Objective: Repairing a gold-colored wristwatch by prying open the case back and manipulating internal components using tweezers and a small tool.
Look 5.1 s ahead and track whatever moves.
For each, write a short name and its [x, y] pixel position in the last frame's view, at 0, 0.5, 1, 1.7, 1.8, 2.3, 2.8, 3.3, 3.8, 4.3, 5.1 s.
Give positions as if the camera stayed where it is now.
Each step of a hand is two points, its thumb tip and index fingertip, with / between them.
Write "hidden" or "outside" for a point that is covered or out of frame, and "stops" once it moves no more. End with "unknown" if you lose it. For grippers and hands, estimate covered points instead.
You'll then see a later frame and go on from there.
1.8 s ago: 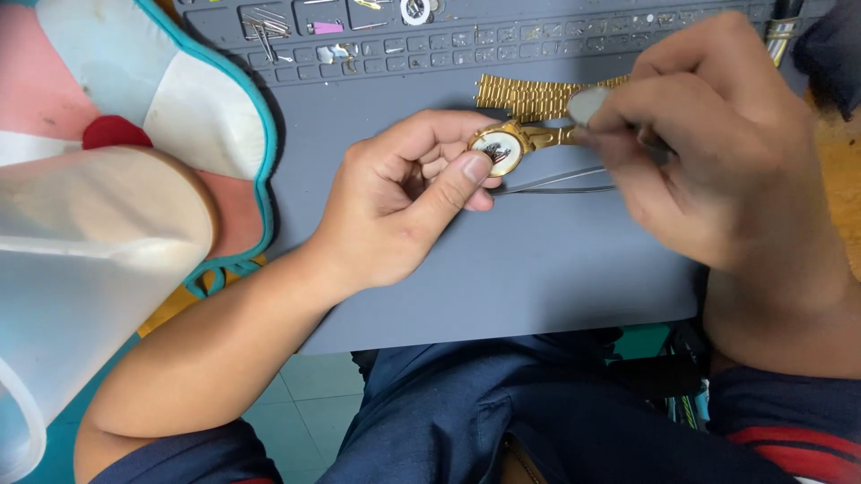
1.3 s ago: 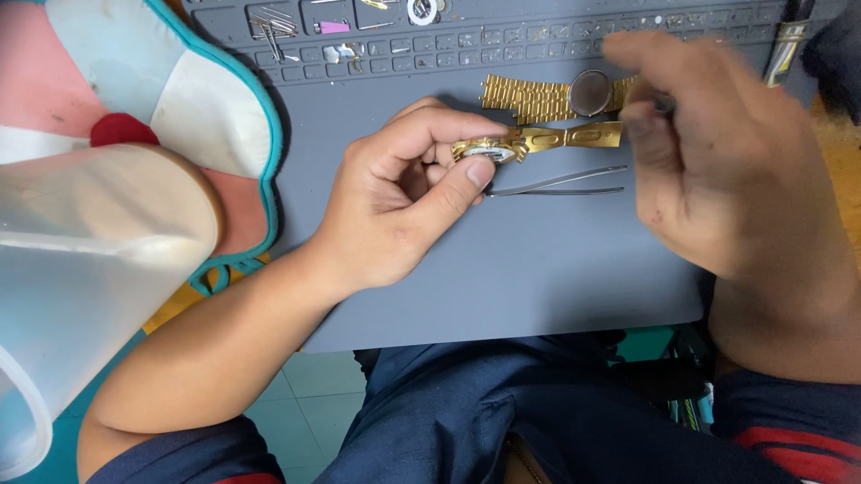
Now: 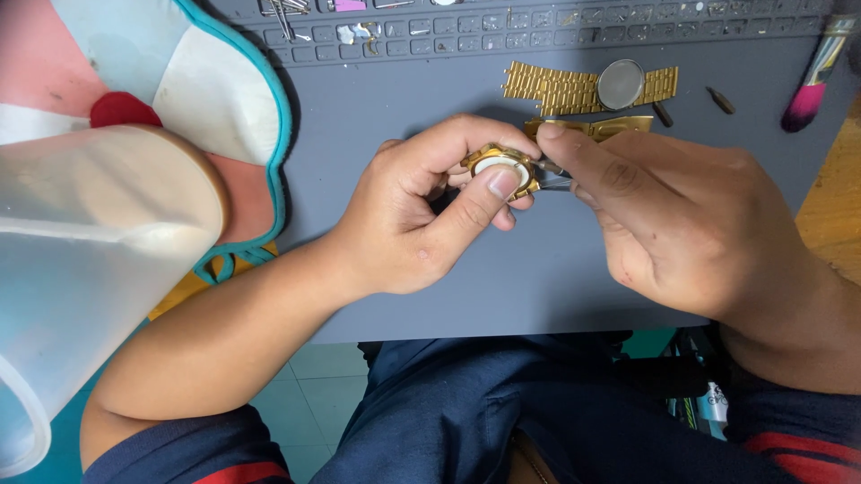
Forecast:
gold watch case: [500, 172] [498, 176] [490, 181] [493, 206] [491, 208] [486, 201] [483, 205] stops
small black-handled tool: [553, 168] [549, 174] [541, 181] [536, 196] [536, 199] [530, 196] [537, 193] [540, 196] [545, 199] [546, 205] [547, 208]
white plastic spacer ring: [500, 171] [496, 175] [489, 178] [489, 204] [489, 206] [482, 199] [480, 203] [487, 207] stops
left hand: [509, 176]/[531, 154] [507, 179]/[532, 165] [498, 184]/[526, 173] [509, 214]/[527, 206] [509, 215]/[526, 208] [498, 208]/[520, 195] [494, 210]/[519, 201] [502, 211]/[524, 198] [501, 213]/[524, 195] [502, 211]/[517, 181] [501, 216]/[521, 185]
right hand: [602, 163]/[559, 137] [602, 168]/[556, 146] [584, 182]/[546, 154] [600, 216]/[536, 175] [591, 214]/[538, 177] [570, 209]/[530, 169] [577, 209]/[535, 164] [578, 215]/[533, 170] [565, 215]/[537, 153] [565, 214]/[546, 156] [564, 214]/[541, 159]

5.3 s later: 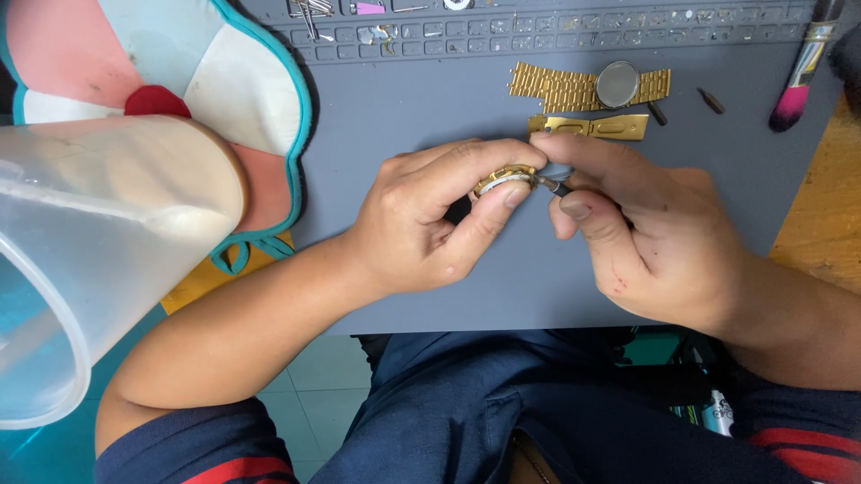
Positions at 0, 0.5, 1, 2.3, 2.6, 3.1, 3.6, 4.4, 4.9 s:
gold watch case: [506, 180] [503, 168] [501, 169] [501, 173] [499, 167] [497, 162] [522, 184] [507, 149] [508, 125]
small black-handled tool: [557, 187] [552, 173] [554, 174] [556, 183] [551, 177] [555, 173] [606, 187] [726, 4] [636, 66]
white plastic spacer ring: [506, 183] [504, 169] [500, 169] [500, 173] [497, 167] [495, 162] [522, 187] [506, 151] [508, 125]
watch movement with gold dial: hidden hidden hidden [496, 174] [493, 168] hidden hidden hidden [508, 126]
left hand: [516, 186]/[535, 158] [517, 176]/[533, 142] [511, 175]/[537, 153] [517, 180]/[536, 168] [515, 174]/[537, 159] [512, 167]/[534, 153] [534, 196]/[554, 168] [519, 161]/[541, 139] [490, 137]/[535, 92]
right hand: [573, 193]/[552, 140] [565, 184]/[559, 120] [566, 179]/[553, 131] [576, 191]/[554, 145] [567, 188]/[553, 130] [563, 185]/[562, 117] [564, 180]/[560, 168] outside/[763, 29] [675, 39]/outside

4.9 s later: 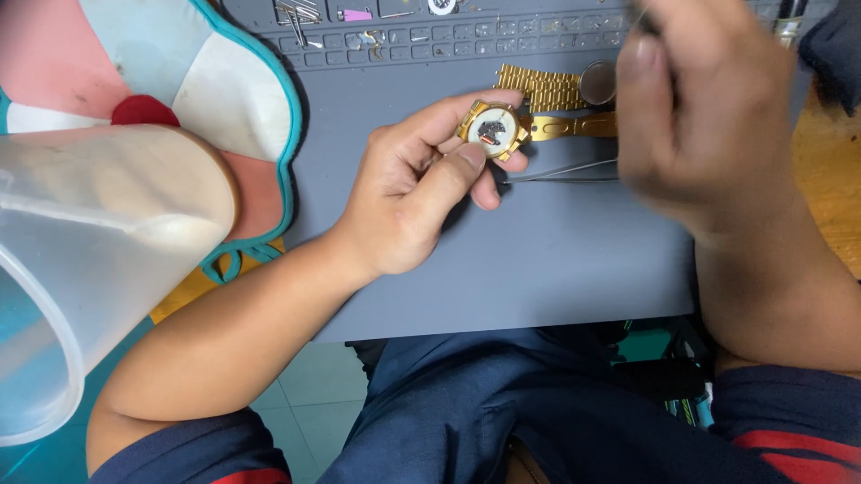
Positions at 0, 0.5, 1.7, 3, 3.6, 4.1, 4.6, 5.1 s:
gold watch case: [492, 130] [490, 131] [489, 128] [502, 119] [494, 119] [512, 124] [501, 102] [457, 65]
small black-handled tool: [611, 73] [531, 132] [526, 158] [704, 68] [648, 111] [571, 187] [544, 172] [556, 152]
white plastic spacer ring: [492, 130] [490, 132] [493, 155] [634, 10] hidden hidden hidden hidden
watch movement with gold dial: [492, 132] [490, 131] [490, 127] hidden hidden hidden [500, 132] [526, 110]
left hand: [476, 143]/[517, 99] [496, 146]/[516, 100] [496, 166]/[520, 103] [485, 130]/[518, 86] [501, 138]/[517, 86] [504, 151]/[521, 84] [483, 125]/[507, 71] [441, 87]/[455, 27]
right hand: [645, 46]/[628, 1] [594, 126]/[545, 113] [563, 152]/[544, 141] [658, 27]/[658, 18] [590, 64]/[597, 47] [527, 153]/[546, 158] [521, 130]/[504, 110] [575, 112]/[544, 122]

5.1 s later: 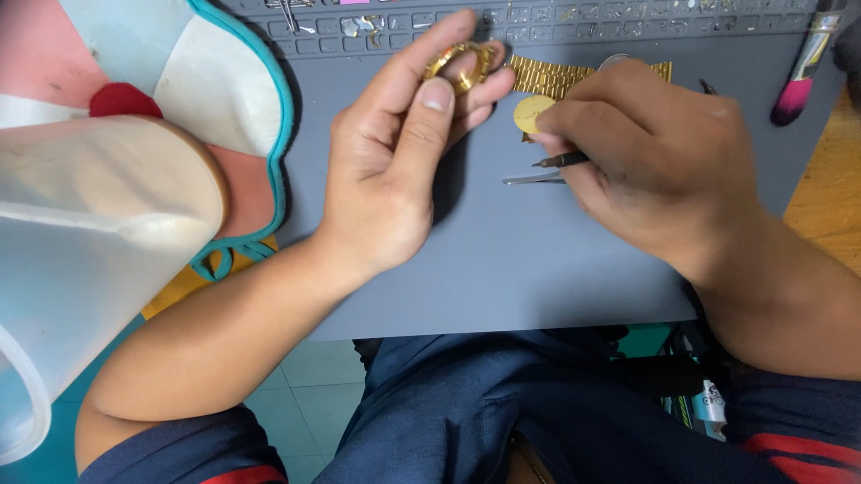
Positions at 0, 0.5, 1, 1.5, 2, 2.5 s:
gold watch case: [460, 67] [526, 144] [535, 179] [529, 176] [544, 217] [552, 205]
small black-handled tool: [565, 159] [637, 190] [603, 237] [591, 265] [641, 207] [612, 150]
left hand: [441, 91]/[458, 24] [498, 168]/[537, 101] [517, 191]/[510, 180] [506, 186]/[497, 181] [528, 209]/[531, 191] [534, 204]/[535, 208]
right hand: [586, 116]/[553, 128] [536, 179]/[569, 114] [552, 179]/[556, 166] [551, 193]/[560, 173] [556, 217]/[558, 195] [597, 138]/[586, 134]

